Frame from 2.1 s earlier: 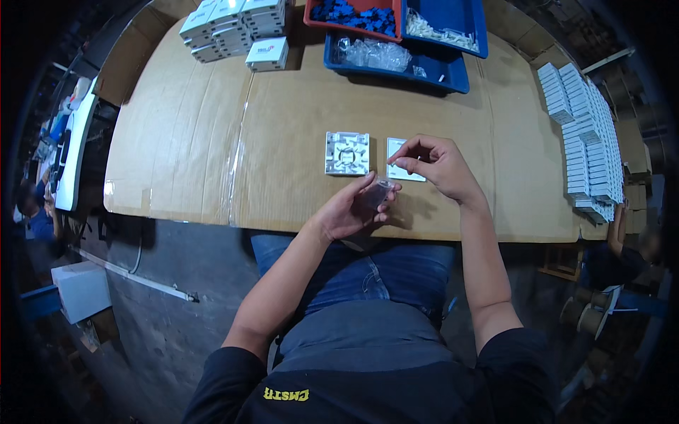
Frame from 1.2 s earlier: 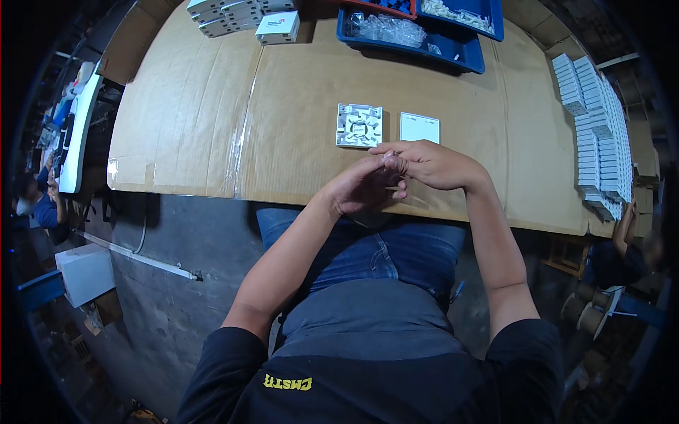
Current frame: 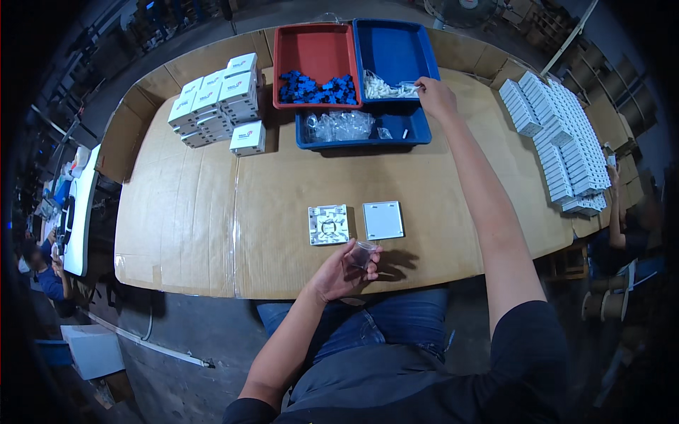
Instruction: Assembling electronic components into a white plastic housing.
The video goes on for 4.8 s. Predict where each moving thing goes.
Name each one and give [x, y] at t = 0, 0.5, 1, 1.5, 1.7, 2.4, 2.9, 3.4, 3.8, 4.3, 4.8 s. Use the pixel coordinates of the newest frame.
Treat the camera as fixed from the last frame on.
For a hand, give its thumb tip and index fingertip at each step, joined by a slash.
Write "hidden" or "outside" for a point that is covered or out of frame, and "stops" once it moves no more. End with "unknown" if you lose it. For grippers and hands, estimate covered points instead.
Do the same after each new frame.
small clear plastic bag: [361, 255] [362, 255] [363, 256] [361, 249] [363, 252] [363, 256] [361, 254] [369, 237] [365, 241] [366, 240] [359, 242]
white plastic wall plug: hidden hidden [455, 79] [379, 215] [370, 239] [365, 254] [367, 246] [368, 238] [368, 244] [362, 241] hidden
left hand: [350, 238]/[378, 250] [353, 239]/[382, 250] [353, 238]/[381, 249] [349, 232]/[379, 243] [351, 236]/[380, 245] [352, 240]/[371, 243] [349, 233]/[376, 237] [360, 245]/[363, 239] stops
right hand: [418, 90]/[416, 87] [419, 86]/[418, 84] [468, 91]/[460, 77] [388, 214]/[386, 209] [378, 237]/[374, 233] [364, 248]/[359, 249] [366, 256]/[366, 252] [377, 238]/[372, 234] [375, 242]/[372, 237] [372, 246]/[371, 240] [374, 241]/[370, 243]

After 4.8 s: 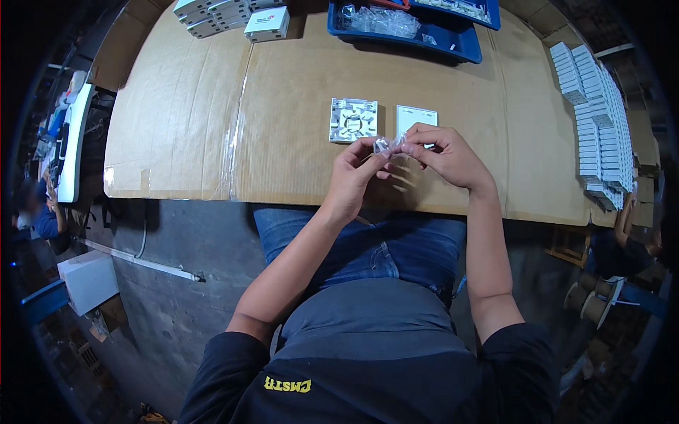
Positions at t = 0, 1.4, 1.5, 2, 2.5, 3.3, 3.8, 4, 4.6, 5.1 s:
small clear plastic bag: [388, 147] [389, 135] [387, 132] [400, 178] [402, 173] [405, 171] [403, 171] [401, 169] [399, 170] [396, 158]
small metal screw: hidden hidden hidden hidden hidden hidden hidden hidden [505, 7] [408, 143]
left hand: [385, 153]/[387, 144] [382, 107]/[407, 121] [377, 109]/[402, 120] [395, 167]/[418, 177] [400, 154]/[419, 171] [401, 154]/[419, 169] [400, 152]/[419, 167] [397, 150]/[417, 166] [390, 146]/[415, 165] [384, 135]/[411, 152]
right hand: [407, 148]/[401, 151] [411, 130]/[399, 128] [408, 123]/[398, 121] [465, 16]/[464, 18] [469, 9]/[464, 10] [461, 10]/[460, 5] [463, 11]/[461, 7] [462, 8]/[460, 4] [514, 12]/[505, 3] [416, 143]/[415, 138]

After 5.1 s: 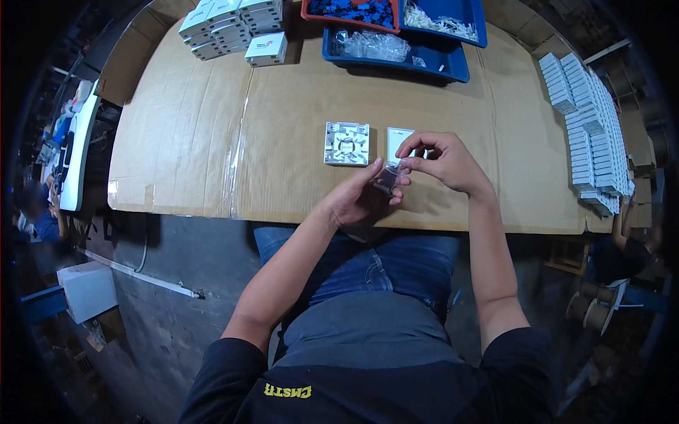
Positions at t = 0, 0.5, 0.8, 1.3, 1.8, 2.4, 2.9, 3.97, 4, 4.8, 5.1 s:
white plastic wall plug: hidden hidden hidden hidden hidden hidden hidden [418, 139] [412, 144] [390, 166] [393, 190]
right hand: [406, 163]/[405, 159] [402, 181]/[391, 177] [392, 178]/[390, 185] [383, 176]/[382, 185] [396, 178]/[393, 179] [470, 40]/[468, 38] [474, 33]/[469, 27] [430, 134]/[430, 128] [424, 143]/[424, 136] [402, 176]/[397, 171] [400, 185]/[393, 179]

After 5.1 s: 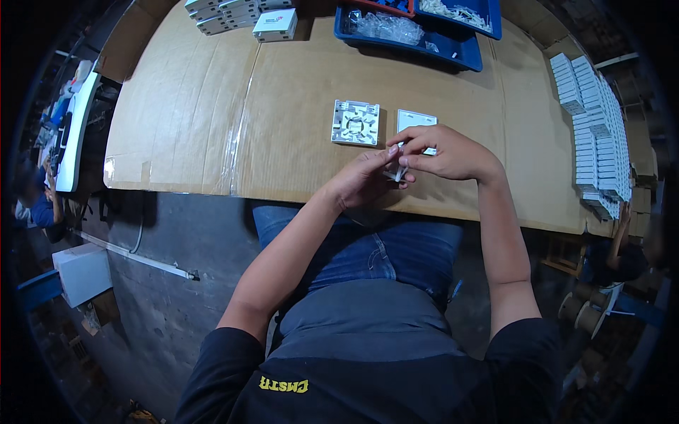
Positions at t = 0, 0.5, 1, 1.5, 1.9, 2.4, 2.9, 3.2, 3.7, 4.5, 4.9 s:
small clear plastic bag: [396, 170] [400, 162] [397, 167] [399, 165] [412, 186] [407, 176] [402, 170] [394, 167] [393, 157] [396, 161] [403, 162]
thin translucent splice sleeve: hidden hidden hidden hidden hidden hidden outside [485, 30] [419, 141] [401, 153] hidden
left hand: [392, 144]/[411, 156] [393, 144]/[412, 156] [392, 146]/[410, 158] [396, 148]/[416, 159] [407, 182]/[420, 176] [402, 168]/[417, 169] [398, 156]/[416, 167] [388, 148]/[410, 161] [384, 136]/[411, 152] [385, 138]/[406, 150] [397, 156]/[413, 163]
right hand: [408, 167]/[401, 161] [410, 167]/[412, 162] [407, 168]/[402, 168] [428, 142]/[421, 142] [470, 41]/[468, 39] [460, 13]/[456, 10] [494, 6]/[487, 0] [490, 39]/[486, 31] [434, 143]/[430, 134] [403, 156]/[401, 155] [416, 151]/[414, 146]

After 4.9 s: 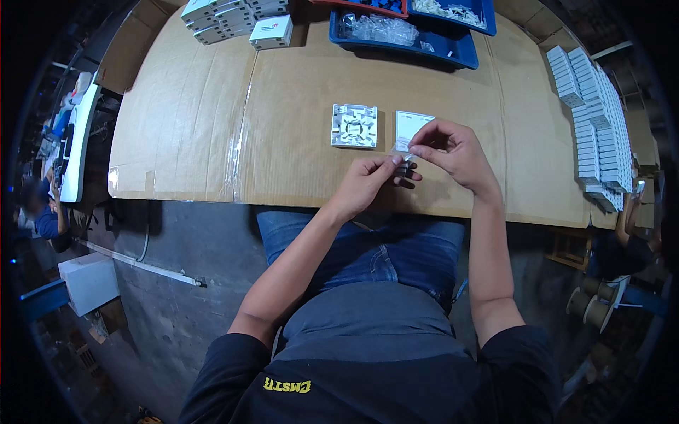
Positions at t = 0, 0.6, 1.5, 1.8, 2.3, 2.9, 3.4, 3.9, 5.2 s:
small clear plastic bag: [404, 162] [406, 151] [399, 156] [396, 159] [393, 161] [388, 159] [394, 148] [391, 144] [381, 144]
left hand: [398, 157]/[415, 164] [394, 149]/[395, 142] [389, 146]/[389, 139] [389, 147]/[391, 143] [391, 148]/[392, 146] [377, 146]/[387, 151] [379, 147]/[381, 134] [386, 159]/[378, 135] [368, 150]/[368, 138]
right hand: [416, 151]/[415, 146] [414, 151]/[415, 130] [411, 148]/[408, 145] [407, 150]/[405, 144] [401, 151]/[400, 145] [406, 157]/[405, 148] [402, 163]/[406, 155] [398, 158]/[404, 152] [396, 153]/[398, 133]

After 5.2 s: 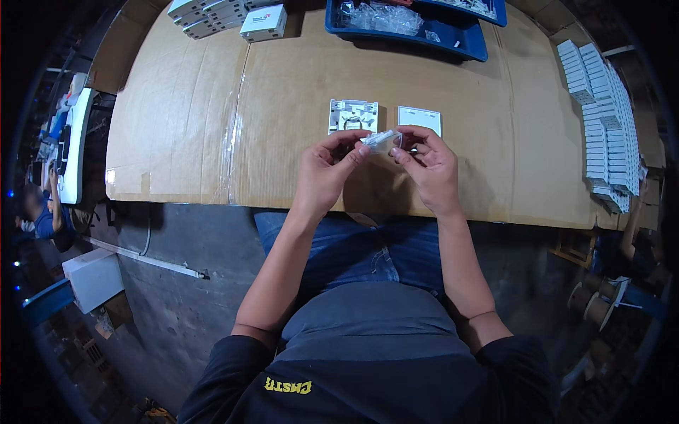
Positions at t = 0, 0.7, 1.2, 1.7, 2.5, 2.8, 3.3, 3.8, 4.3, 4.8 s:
small clear plastic bag: [380, 142] [375, 145] [353, 121] [354, 126] [359, 126] [354, 123] stops
blue plastic fiber adapter: hidden hidden hidden hidden hidden hidden hidden hidden outside [473, 39]
left hand: [366, 149]/[366, 136] [357, 151]/[362, 140] [340, 124]/[341, 118] [337, 149]/[343, 128] [345, 157]/[348, 128] [348, 153]/[328, 102] [355, 153]/[330, 102] [352, 151]/[329, 102] [350, 153]/[326, 104] [350, 157]/[322, 104]
right hand: [396, 152]/[398, 130] [392, 150]/[390, 138] [367, 125]/[368, 122] [376, 133]/[375, 130] [386, 131]/[380, 126] [394, 123]/[387, 118] outside outside outside [497, 61]/[487, 38]

